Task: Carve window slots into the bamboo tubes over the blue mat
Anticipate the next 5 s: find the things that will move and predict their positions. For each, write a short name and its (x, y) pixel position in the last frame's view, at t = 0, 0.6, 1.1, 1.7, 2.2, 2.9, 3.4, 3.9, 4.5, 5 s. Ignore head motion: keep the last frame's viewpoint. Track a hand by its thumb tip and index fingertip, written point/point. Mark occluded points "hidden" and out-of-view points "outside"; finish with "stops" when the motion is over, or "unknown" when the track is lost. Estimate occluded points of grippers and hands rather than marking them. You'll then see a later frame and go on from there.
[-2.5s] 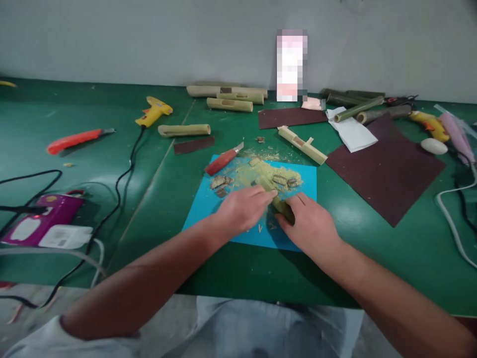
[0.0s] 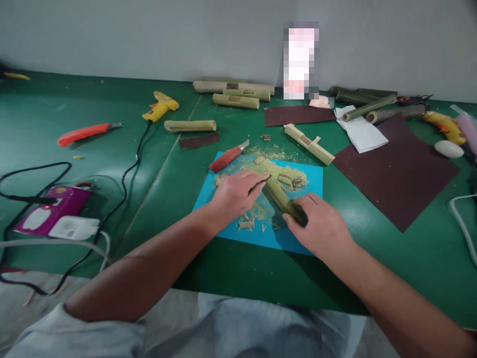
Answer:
left hand: (263, 182)/(269, 177) (269, 192)/(275, 186) (268, 189)/(273, 184) (267, 190)/(274, 185) (268, 189)/(274, 184) (269, 197)/(276, 190) (263, 184)/(271, 177) (269, 191)/(276, 185) (265, 188)/(271, 181) (268, 192)/(274, 186)

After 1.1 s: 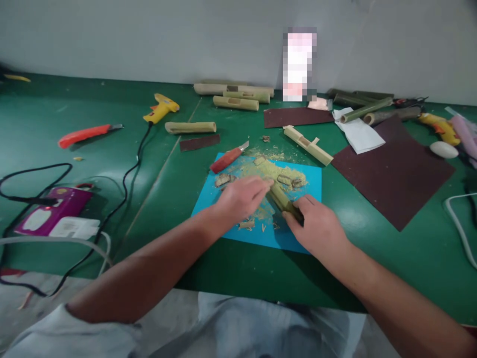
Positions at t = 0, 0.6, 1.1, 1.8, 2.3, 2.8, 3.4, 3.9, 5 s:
left hand: (268, 189)/(274, 184) (268, 190)/(274, 185) (269, 190)/(275, 185) (270, 197)/(277, 190) (264, 184)/(272, 178) (270, 191)/(277, 185) (266, 188)/(271, 182) (269, 193)/(275, 186) (262, 181)/(268, 175)

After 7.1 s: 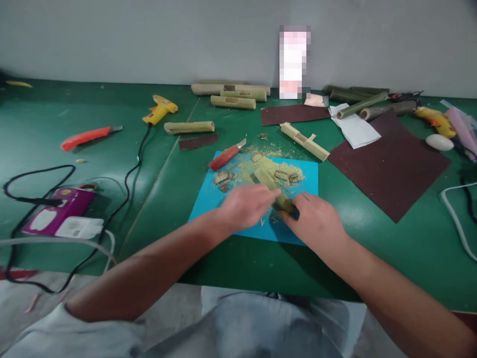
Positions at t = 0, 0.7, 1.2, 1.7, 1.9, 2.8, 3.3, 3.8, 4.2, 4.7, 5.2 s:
green bamboo tube: (276, 193) (273, 190) (271, 183) stops
small folded sandpaper piece: hidden hidden hidden hidden hidden (249, 171) (244, 169) (239, 168) stops
left hand: (273, 200)/(281, 195) (270, 197)/(279, 188) (272, 197)/(282, 190) (272, 201)/(281, 196) (265, 183)/(272, 178) (253, 167)/(258, 167) (258, 173)/(262, 176) (253, 166)/(257, 165) (247, 163)/(246, 167) (247, 165)/(245, 165) (249, 165)/(250, 165)

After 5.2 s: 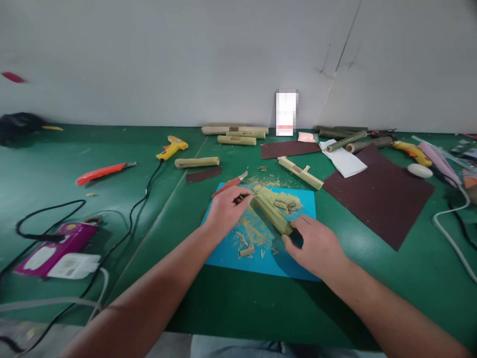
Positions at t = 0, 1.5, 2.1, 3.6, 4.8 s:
small folded sandpaper piece: (240, 198) (253, 216) (257, 216) (267, 225) (276, 226)
left hand: (251, 197)/(252, 196) (260, 208)/(262, 211) (264, 214)/(269, 212) (277, 229)/(279, 224) (278, 226)/(272, 232)
right hand: (288, 234)/(293, 235) (286, 237)/(291, 237) (287, 236)/(293, 237) (282, 230)/(281, 219) (284, 231)/(277, 230)

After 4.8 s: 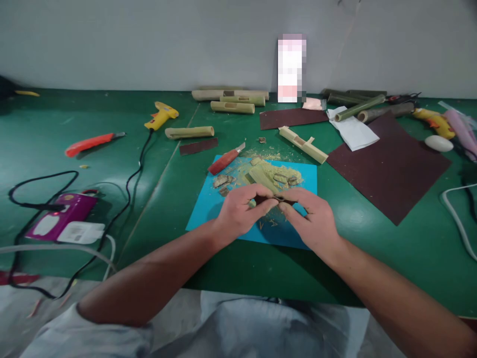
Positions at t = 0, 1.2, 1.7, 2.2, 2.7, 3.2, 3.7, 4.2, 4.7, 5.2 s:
green bamboo tube: (266, 184) (269, 189) (269, 190) (268, 190) (267, 191) (268, 194) (271, 193) (270, 193) (266, 194) (261, 196)
small folded sandpaper piece: (274, 199) (231, 170) (239, 174) (238, 173) (237, 175) (243, 184) (241, 178) (240, 176) (237, 172) (237, 171)
left hand: (277, 199)/(271, 205) (242, 169)/(243, 165) (250, 177)/(251, 172) (250, 174)/(251, 171) (249, 176)/(250, 172) (252, 177)/(253, 182) (251, 179)/(252, 177) (251, 177)/(252, 174) (248, 173)/(249, 169) (248, 172)/(245, 173)
right hand: (283, 204)/(276, 203) (283, 208)/(284, 200) (282, 208)/(284, 203) (281, 210)/(283, 207) (278, 213)/(282, 209) (276, 214)/(281, 211) (282, 210)/(284, 207) (282, 210)/(284, 207) (274, 216)/(280, 207) (272, 221)/(266, 203)

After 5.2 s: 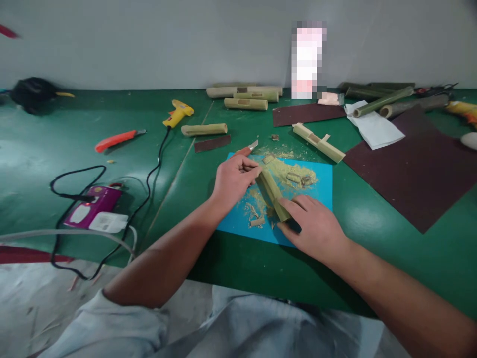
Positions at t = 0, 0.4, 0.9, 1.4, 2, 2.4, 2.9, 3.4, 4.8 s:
small folded sandpaper piece: (249, 168) (251, 168) (257, 165) (260, 162) (260, 167) (259, 171) (261, 175) (261, 167) (262, 164)
left hand: (260, 169)/(257, 171) (261, 169)/(262, 168) (267, 168)/(266, 168) (270, 166)/(270, 166) (270, 171)/(268, 173) (270, 173)/(268, 176) (270, 172)/(267, 177) (270, 169)/(268, 172) (271, 167)/(269, 170)
right hand: (283, 220)/(278, 202) (278, 223)/(278, 208) (275, 223)/(270, 199) stops

